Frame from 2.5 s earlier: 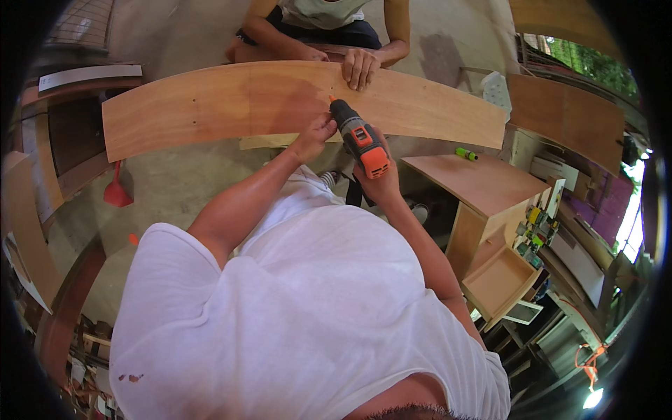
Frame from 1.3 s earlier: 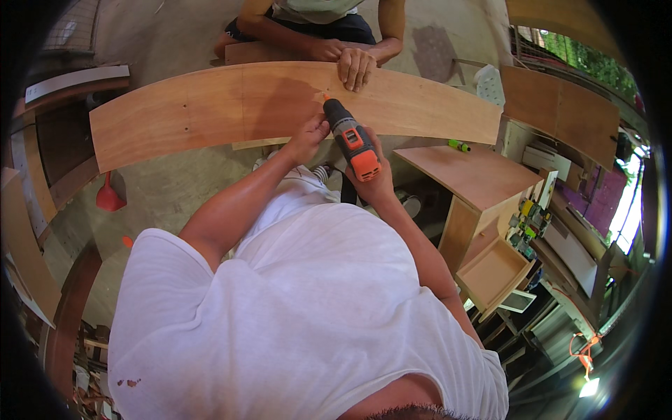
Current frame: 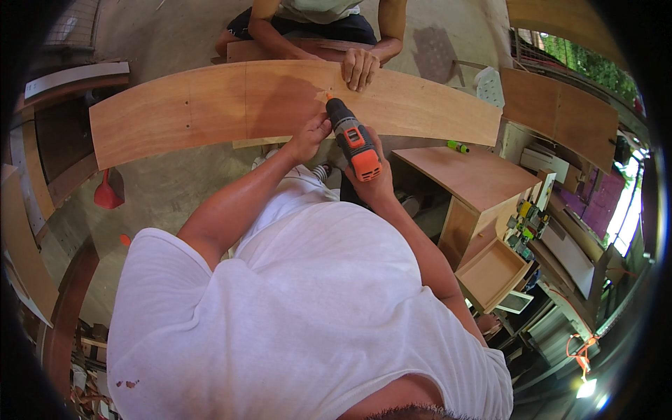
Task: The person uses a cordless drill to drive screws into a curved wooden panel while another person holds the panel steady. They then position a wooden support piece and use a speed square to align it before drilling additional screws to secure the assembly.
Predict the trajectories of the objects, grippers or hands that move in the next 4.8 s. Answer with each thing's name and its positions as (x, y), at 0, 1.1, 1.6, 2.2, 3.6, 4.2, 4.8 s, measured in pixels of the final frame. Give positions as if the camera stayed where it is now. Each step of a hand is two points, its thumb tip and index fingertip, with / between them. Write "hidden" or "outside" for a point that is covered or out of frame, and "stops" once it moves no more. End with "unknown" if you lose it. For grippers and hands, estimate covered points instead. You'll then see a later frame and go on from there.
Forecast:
orange and black cordless drill: (353, 140) (344, 139) (339, 144) (338, 144) (362, 79) (376, 111) (374, 95)
left hand: (328, 118)/(341, 115) (325, 96)/(304, 92) (323, 96)/(300, 86) (321, 98)/(299, 87) (378, 58)/(379, 63) (416, 130)/(404, 110) (407, 105)/(398, 84)
right hand: (347, 166)/(366, 127) (337, 164)/(360, 125) (332, 165)/(356, 128) (331, 166)/(354, 127) (363, 106)/(367, 95) (395, 138)/(384, 113) (391, 130)/(390, 116)

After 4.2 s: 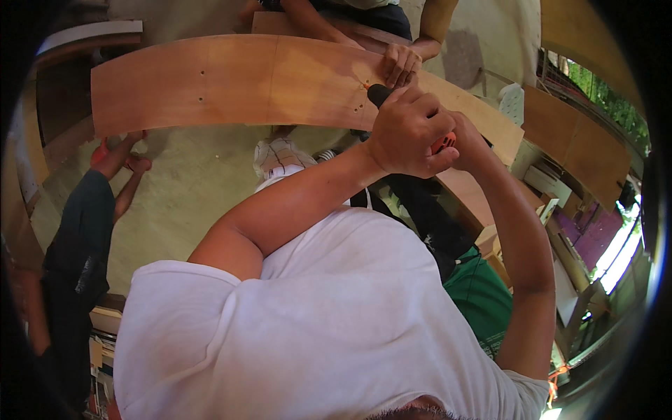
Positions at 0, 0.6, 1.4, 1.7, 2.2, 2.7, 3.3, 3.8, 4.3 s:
orange and black cordless drill: (415, 118) (416, 101) (419, 106) (418, 125) (405, 139) (399, 133) (396, 130) (401, 123) (420, 92)
left hand: (455, 150)/(447, 127) (455, 125)/(448, 99) (457, 134)/(451, 105) (387, 132)/(360, 107) (381, 122)/(356, 113) (379, 124)/(353, 115) (378, 117)/(350, 113) (386, 122)/(367, 97) (463, 108)/(452, 93)
right hand: (426, 148)/(420, 120) (424, 140)/(425, 125) (429, 147)/(428, 125) (418, 162)/(421, 110) (396, 170)/(416, 120) (391, 163)/(411, 116) (389, 158)/(410, 112) (391, 153)/(407, 113) (424, 133)/(426, 115)

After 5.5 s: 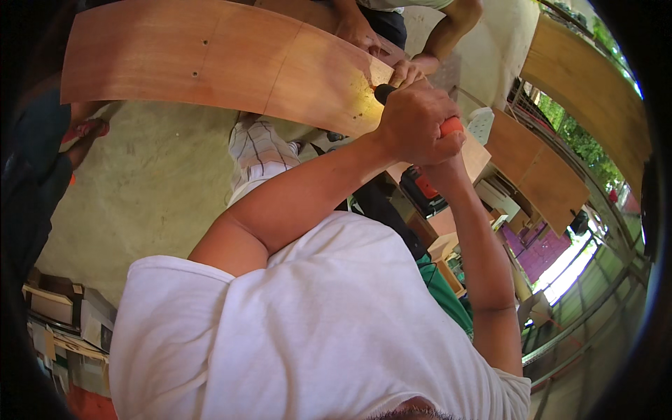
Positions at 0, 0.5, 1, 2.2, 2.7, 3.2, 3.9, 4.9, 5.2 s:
orange and black cordless drill: (420, 110) (431, 103) (486, 199) (478, 161) (478, 166) (474, 157) (452, 186) (327, 152) (324, 154)
left hand: (459, 136)/(453, 120) (470, 119)/(459, 108) (369, 81)/(364, 37) (212, 246)/(195, 240) (168, 198)/(155, 187) (160, 207)/(149, 194) (164, 208)/(157, 199) (207, 205)/(191, 171) (210, 205)/(192, 174)
right hand: (412, 149)/(416, 128) (421, 136)/(428, 117) (469, 229)/(480, 194) (456, 133)/(464, 135) (444, 144)/(461, 149) (452, 129)/(453, 131) (431, 164)/(434, 164) (320, 144)/(321, 145) (316, 142)/(317, 143)

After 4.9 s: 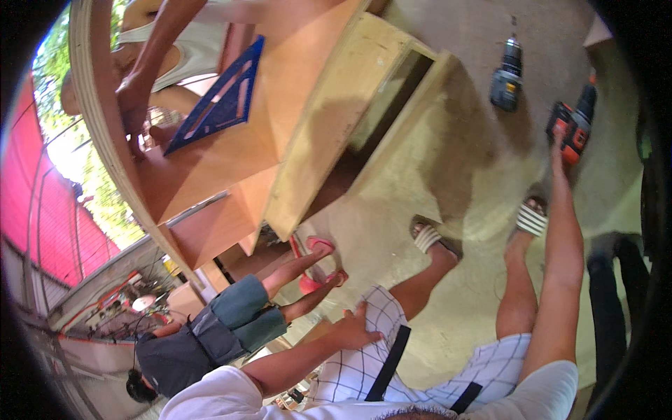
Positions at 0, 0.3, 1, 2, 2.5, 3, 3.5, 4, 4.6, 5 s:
gray cordless drill with yellow labels: (508, 79) (508, 79) (505, 79) (124, 379) (103, 281) (114, 250) (112, 246) (113, 249) (108, 256) (97, 272)
left hand: (381, 336)/(359, 300) (382, 336)/(360, 303) (394, 333)/(375, 306) (248, 308)/(250, 298) (151, 241)/(156, 239) (144, 154)/(148, 150) (148, 139)/(155, 137) (149, 145)/(152, 142) (139, 172)/(137, 168) (169, 238)/(168, 236)
right hand: (560, 123)/(566, 122) (557, 125)/(563, 124) (501, 65)/(541, 59) (203, 407)/(150, 367) (130, 271)/(110, 238) (128, 265)/(110, 229) (133, 274)/(111, 237) (133, 271)/(111, 233) (130, 288)/(120, 232) (144, 289)/(131, 226)

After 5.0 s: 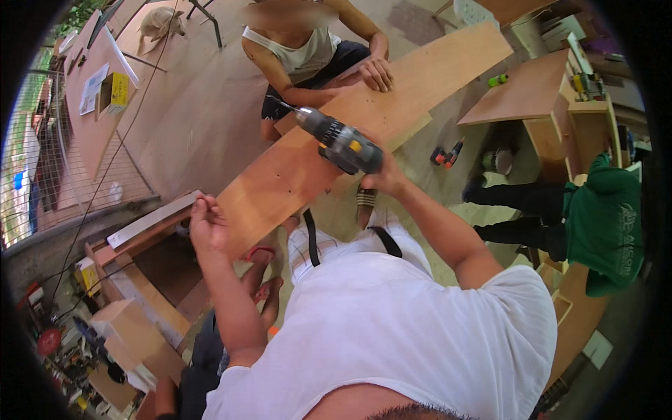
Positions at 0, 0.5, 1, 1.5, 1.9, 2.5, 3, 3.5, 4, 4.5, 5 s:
gray cordless drill with yellow labels: (342, 142) (379, 171) (439, 167) (450, 131) (433, 90) (410, 71) (403, 66) (373, 65) (378, 65) (377, 65) (370, 68)
small black screw: hidden hidden (353, 131) (376, 123) (381, 96) (379, 89) (373, 93) hidden hidden hidden hidden
left hand: (196, 197)/(197, 193) (275, 153)/(281, 152) (339, 127)/(349, 127) (367, 118)/(375, 116) (370, 100)/(380, 95) (370, 95)/(377, 91) (366, 96)/(374, 97) (378, 55)/(375, 51) (375, 52)/(375, 51) (374, 56)/(375, 53) (367, 57)/(369, 54)
right hand: (360, 185)/(354, 129) (383, 196)/(374, 165) (443, 190)/(437, 152) (462, 150)/(446, 109) (452, 109)/(424, 78) (431, 82)/(412, 67) (423, 81)/(414, 72) (400, 83)/(396, 77) (401, 83)/(395, 78) (404, 83)/(397, 78) (394, 82)/(396, 79)

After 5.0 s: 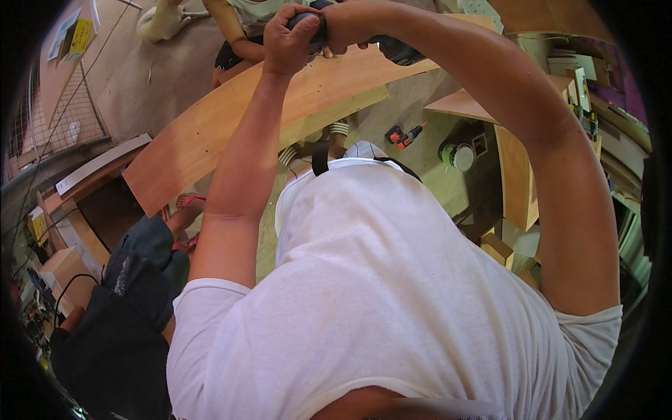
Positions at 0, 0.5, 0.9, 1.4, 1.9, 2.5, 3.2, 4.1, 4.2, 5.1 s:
gray cordless drill with yellow labels: (312, 29) (313, 33) (315, 30) (421, 119) (445, 186) (442, 195) (441, 181) (443, 191) stops
left hand: (307, 17)/(313, 15) (311, 25)/(313, 20) (312, 19)/(316, 16) (248, 125)/(230, 109) (302, 102)/(279, 73) (304, 206)/(286, 210) (326, 196)/(312, 196) (316, 204)/(297, 198) (311, 208)/(292, 204) (311, 217)/(303, 208)
right hand: (339, 48)/(343, 46) (339, 52)/(339, 51) (342, 51)/(338, 49) (425, 145)/(421, 104) (434, 204)/(439, 192) (436, 212)/(446, 191) (434, 199)/(444, 178) (434, 205)/(447, 187) stops

